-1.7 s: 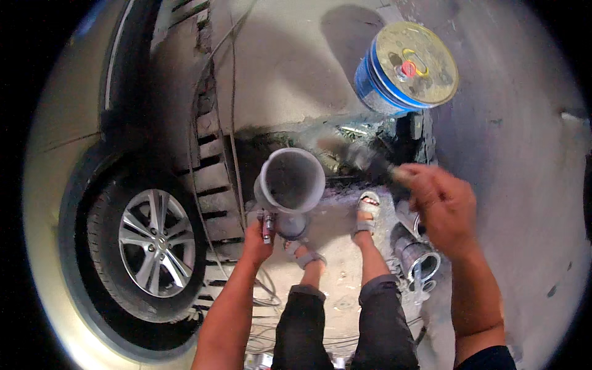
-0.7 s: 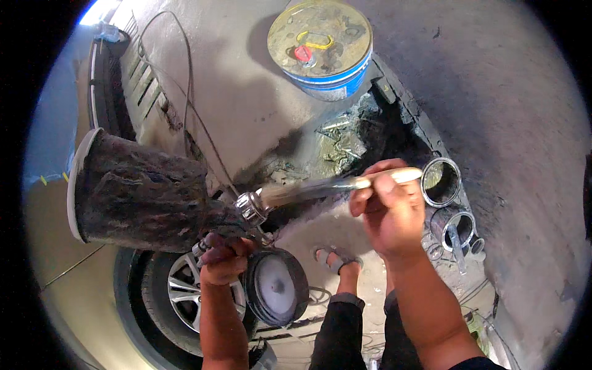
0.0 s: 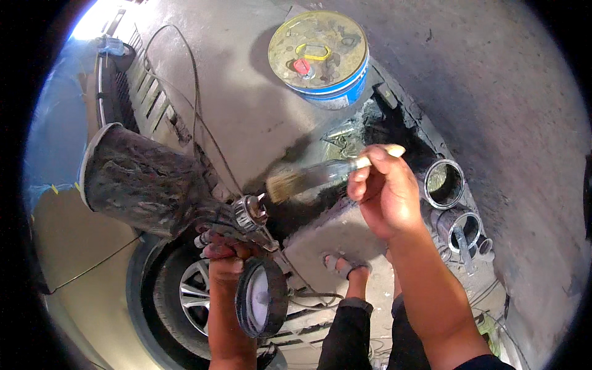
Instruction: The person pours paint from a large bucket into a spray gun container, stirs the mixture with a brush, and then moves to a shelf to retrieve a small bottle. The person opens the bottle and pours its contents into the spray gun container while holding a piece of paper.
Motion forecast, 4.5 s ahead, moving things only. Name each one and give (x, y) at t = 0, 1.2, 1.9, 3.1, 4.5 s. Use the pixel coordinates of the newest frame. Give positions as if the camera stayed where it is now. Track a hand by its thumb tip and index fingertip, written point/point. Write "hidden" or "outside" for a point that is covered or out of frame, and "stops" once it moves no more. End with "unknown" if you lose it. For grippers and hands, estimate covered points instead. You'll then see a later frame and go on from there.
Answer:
paint spray gun with cup: (180, 199) (188, 206) (235, 212) (309, 261) outside
wooden-handled paintbrush: (335, 171) (328, 179) (378, 105) (327, 47) (327, 47)
round black cup lid: (261, 297) (287, 274) (306, 225) (366, 247) outside
silver spray gun air cap: (251, 212) (257, 203) hidden hidden (284, 354)
left hand: (237, 258)/(233, 246) (250, 256)/(254, 252) (280, 241)/(282, 238) (324, 282)/(323, 275) outside
right hand: (367, 152)/(360, 160) (348, 173)/(349, 174) (382, 114)/(382, 99) (390, 225)/(353, 230) outside

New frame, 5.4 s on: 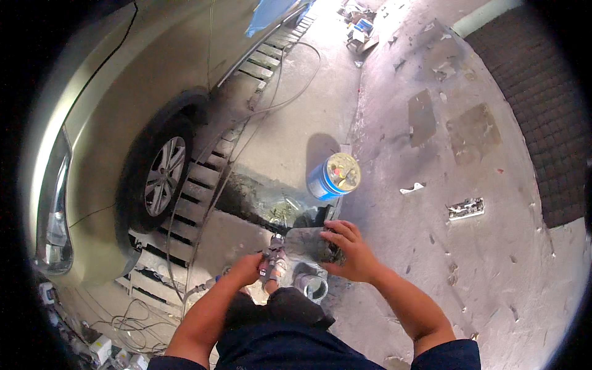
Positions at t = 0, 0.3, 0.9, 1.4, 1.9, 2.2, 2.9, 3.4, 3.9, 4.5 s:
paint spray gun with cup: (291, 246) (300, 239) (296, 234) (242, 208) (254, 214) (257, 193) (241, 201) (247, 151) (169, 110) hidden
round black cup lid: (335, 246) (347, 234) (347, 230) (252, 194) (268, 193) (260, 160) (248, 173) (248, 96) (114, 23) hidden
black air hose: (222, 176) (222, 176) (222, 176) (222, 176) (222, 176) (222, 176) (222, 176) (222, 176) (238, 268) (211, 298)
silver spray gun air cap: (277, 240) hidden hidden hidden hidden hidden hidden hidden (202, 121) hidden
left hand: (264, 264)/(263, 261) (271, 259)/(269, 255) (270, 253)/(266, 251) (231, 245)/(226, 241) (246, 249)/(240, 248) (262, 234)/(257, 232) (244, 240)/(236, 237) (255, 200)/(246, 204) (215, 160)/(213, 170) (105, 341)/(113, 332)
right hand: (328, 264)/(326, 230) (341, 242)/(344, 217) (332, 241)/(348, 211) (357, 260)/(359, 248) (396, 267)/(372, 262) (389, 264)/(366, 260) (353, 283)/(344, 281) (290, 273)/(289, 279) (257, 281)/(251, 268) (246, 334)/(234, 319)

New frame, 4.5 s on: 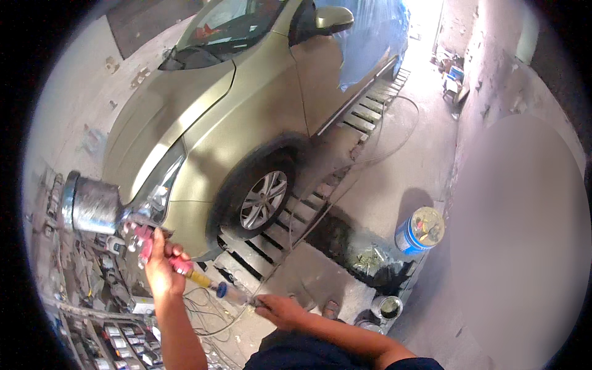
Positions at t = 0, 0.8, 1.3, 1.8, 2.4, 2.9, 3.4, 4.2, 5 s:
paint spray gun with cup: (120, 220) outside hidden outside outside (113, 349) (86, 295) (77, 266) (57, 238)
round black cup lid: (70, 201) hidden hidden hidden hidden (95, 346) (68, 291) (66, 261) (50, 236)
black air hose: (264, 304) outside (197, 358) (226, 302) (187, 315) stops
left hand: (157, 232)/(165, 236) outside outside outside outside (137, 351)/(139, 353) (106, 301)/(109, 303) (91, 270)/(92, 272) (65, 240)/(66, 243)
right hand: (257, 313)/(257, 302) outside (182, 364)/(182, 361) (205, 307)/(200, 298) (205, 292)/(208, 292) (169, 267)/(174, 274) (125, 240)/(121, 257) (125, 235)/(126, 237) (121, 218)/(122, 220)

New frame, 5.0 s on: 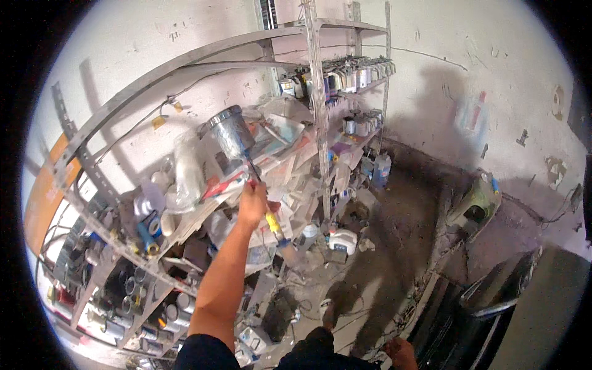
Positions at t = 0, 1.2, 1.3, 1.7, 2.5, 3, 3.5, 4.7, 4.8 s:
paint spray gun with cup: (242, 153) (261, 109) (261, 109) (266, 107) stops
round black cup lid: (224, 117) (258, 88) stops
left hand: (262, 184)/(262, 188) (271, 124)/(269, 126) (269, 125)/(268, 127) (273, 125)/(271, 125) outside outside outside outside outside
right hand: (398, 337)/(394, 341) (408, 281)/(404, 286) (408, 284)/(404, 289) (409, 269)/(406, 273) (329, 276)/(329, 277) (268, 327)/(264, 323) (245, 365)/(246, 363) outside outside

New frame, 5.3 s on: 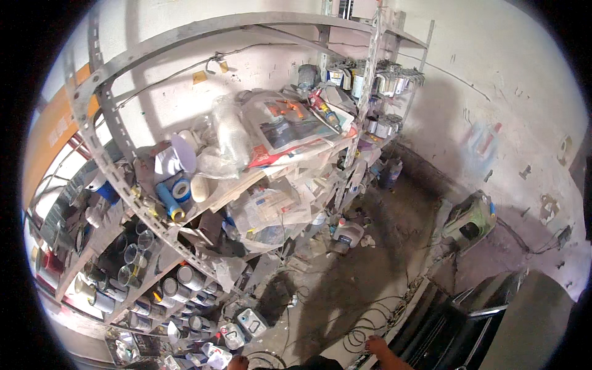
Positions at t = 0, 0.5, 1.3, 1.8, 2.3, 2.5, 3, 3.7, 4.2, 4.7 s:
paint spray gun with cup: (311, 90) (311, 90) (302, 92) (327, 87) (406, 209) (412, 244) (399, 258) (350, 231) (346, 222) (392, 258)
round black cup lid: (308, 68) (308, 68) (304, 73) (333, 63) (433, 209) (456, 222) (428, 234) (328, 136) (311, 136) (311, 136)
left hand: (243, 365)/(243, 361) (318, 189)/(316, 188) (312, 107)/(300, 103) (329, 111)/(321, 104) (382, 232)/(381, 228) (383, 262)/(384, 257) (379, 278)/(375, 275) (338, 255)/(334, 254) (333, 248)/(328, 248) (363, 273)/(361, 270)
right hand: (362, 342)/(361, 345) (378, 331)/(375, 334) (371, 285)/(369, 289) (377, 290)/(375, 293) (447, 235)/(455, 230) (440, 232)/(458, 227) (416, 258)/(424, 230) (341, 131)/(327, 130) (379, 174)/(376, 180) (399, 245)/(388, 242)

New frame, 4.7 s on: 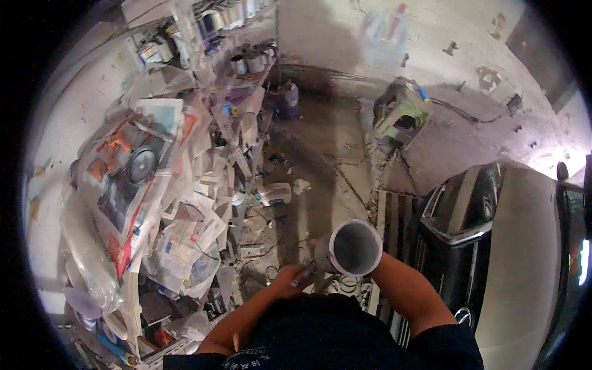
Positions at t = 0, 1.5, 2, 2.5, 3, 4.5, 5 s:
paint spray gun with cup: (338, 256) (354, 224) (349, 164) (358, 177) (355, 192) (325, 244) (312, 245)
silver spray gun air cap: hidden hidden (366, 196) (369, 214) hidden (370, 231) hidden
left hand: (312, 280)/(308, 271) (334, 266)/(335, 250) (335, 223)/(331, 226) (336, 234)/(331, 236) (329, 237)/(319, 236) (301, 262)/(301, 256) (295, 274)/(293, 262)
right hand: (338, 230)/(322, 234) (356, 232)/(365, 216) (375, 185)/(362, 188) (376, 217)/(361, 205) (360, 221)/(356, 203) (379, 239)/(370, 218) (343, 231)/(330, 219)

